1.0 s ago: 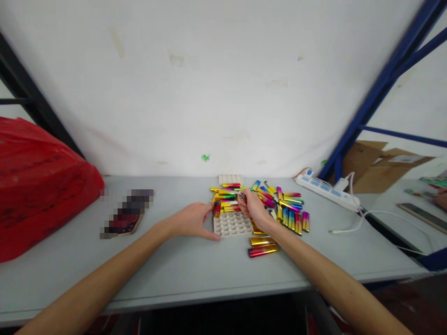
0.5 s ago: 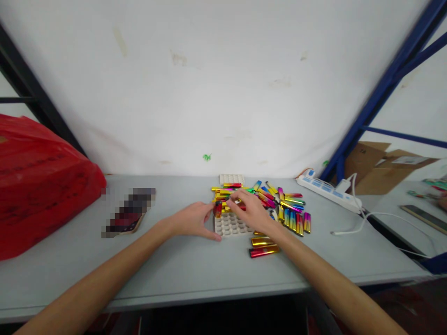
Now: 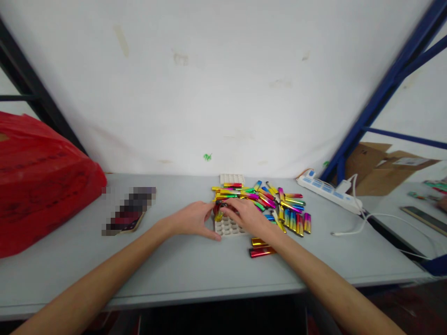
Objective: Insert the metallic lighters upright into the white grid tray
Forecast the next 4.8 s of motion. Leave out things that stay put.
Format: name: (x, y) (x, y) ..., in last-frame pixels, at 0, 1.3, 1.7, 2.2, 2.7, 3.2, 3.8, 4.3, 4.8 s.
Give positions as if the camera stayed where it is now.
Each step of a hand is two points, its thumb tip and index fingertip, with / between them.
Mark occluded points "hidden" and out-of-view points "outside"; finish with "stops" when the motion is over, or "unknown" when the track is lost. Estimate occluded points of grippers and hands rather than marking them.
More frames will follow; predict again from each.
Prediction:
magenta and gold lighter: hidden (246, 187) (243, 190) (249, 196) (237, 203) (220, 215) stops
right hand: (221, 210)/(221, 210) (246, 186)/(246, 182) (241, 188)/(240, 191) (239, 192)/(247, 205) (229, 201)/(234, 209) (220, 217)/(223, 218) (248, 194)/(242, 188) (248, 192)/(246, 191) (249, 182)/(251, 189)

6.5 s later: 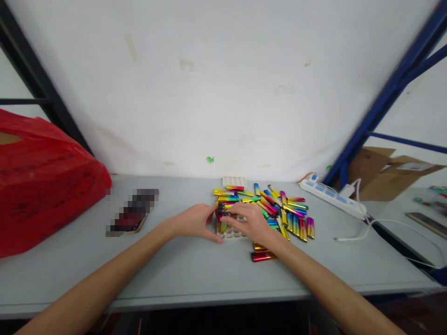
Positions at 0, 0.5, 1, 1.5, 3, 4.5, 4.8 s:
red and gold lighter: hidden hidden hidden hidden (251, 195) (221, 222) (220, 224)
left hand: (223, 243)/(215, 222) (222, 244)/(215, 223) (223, 243)/(215, 223) (223, 243)/(215, 222) (223, 236)/(215, 218) (213, 215)/(215, 218) (215, 214)/(215, 217)
right hand: (221, 222)/(224, 219) (221, 225)/(229, 222) (222, 217)/(234, 222) (242, 206)/(240, 205) (243, 191)/(248, 202) (218, 226)/(228, 223) (216, 228)/(227, 224)

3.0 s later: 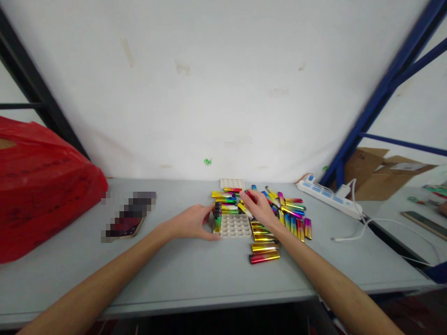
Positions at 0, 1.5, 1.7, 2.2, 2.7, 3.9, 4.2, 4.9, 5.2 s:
red and gold lighter: (248, 196) (218, 225) (218, 226) (217, 227) (217, 227) (213, 227) stops
gold metallic lighter: hidden hidden hidden (242, 205) (240, 206) (246, 195) (244, 195) (242, 199) (232, 208)
left hand: (220, 239)/(213, 221) (211, 217)/(213, 220) (212, 217)/(213, 220) (206, 223)/(212, 223) (209, 235)/(210, 225) (214, 240)/(213, 221) stops
right hand: (240, 193)/(246, 204) (215, 228)/(226, 226) (214, 231)/(225, 227) (239, 205)/(237, 204) (233, 210)/(233, 206) (247, 185)/(243, 188) (241, 192)/(242, 203) (234, 198)/(240, 207) (230, 202)/(235, 211)

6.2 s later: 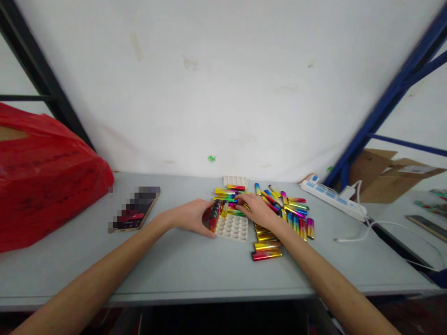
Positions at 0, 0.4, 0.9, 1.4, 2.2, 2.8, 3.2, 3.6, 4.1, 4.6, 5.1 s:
green and gold lighter: (233, 201) (233, 202) (243, 191) (244, 196) (244, 199) (230, 208) (227, 210) stops
green and gold lighter: hidden hidden hidden hidden hidden hidden hidden (237, 206) (237, 205) (247, 197) (248, 199)
right hand: (236, 206)/(233, 200) (236, 205)/(235, 202) (250, 182)/(249, 184) (243, 187)/(240, 198) (244, 187)/(236, 201) (230, 204)/(231, 206) (226, 210)/(234, 211) (240, 200)/(238, 198) (237, 209)/(237, 204) (246, 187)/(246, 195) unknown

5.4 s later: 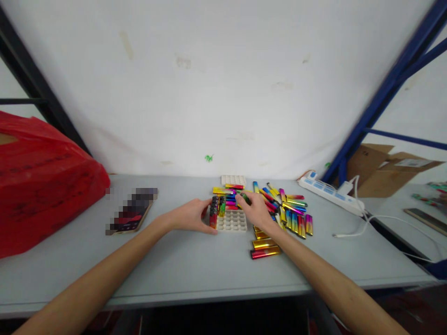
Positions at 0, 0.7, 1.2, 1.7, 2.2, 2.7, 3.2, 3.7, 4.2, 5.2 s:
green and gold lighter: (246, 198) (234, 210) (223, 211) (222, 213) (218, 215) (221, 212) (223, 211) (222, 211) (223, 210) hidden
silver and gold lighter: hidden hidden hidden hidden (244, 204) (243, 193) (244, 191) (244, 195) (238, 202) (225, 214)
right hand: (235, 195)/(245, 206) (229, 204)/(235, 210) (222, 214)/(227, 213) (238, 200)/(237, 199) (239, 209)/(240, 204) (246, 193)/(241, 192) (241, 194)/(241, 188) (243, 189)/(236, 187) unknown

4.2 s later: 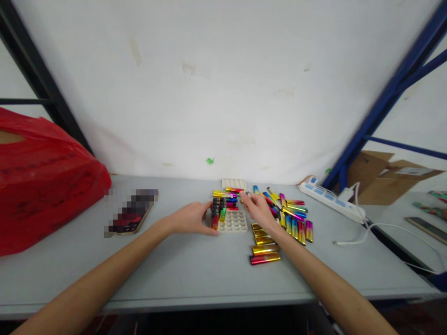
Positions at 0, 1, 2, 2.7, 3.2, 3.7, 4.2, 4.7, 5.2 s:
silver and gold lighter: (238, 206) (225, 218) (216, 222) (215, 221) (219, 213) (220, 212) (219, 212) hidden hidden
red and gold lighter: hidden hidden (229, 211) (233, 204) (251, 195) (250, 200) (244, 200) (226, 214) (222, 215)
left hand: (219, 235)/(215, 213) (219, 235)/(215, 212) (208, 239)/(212, 218) (209, 238)/(211, 217) (217, 229)/(210, 212) stops

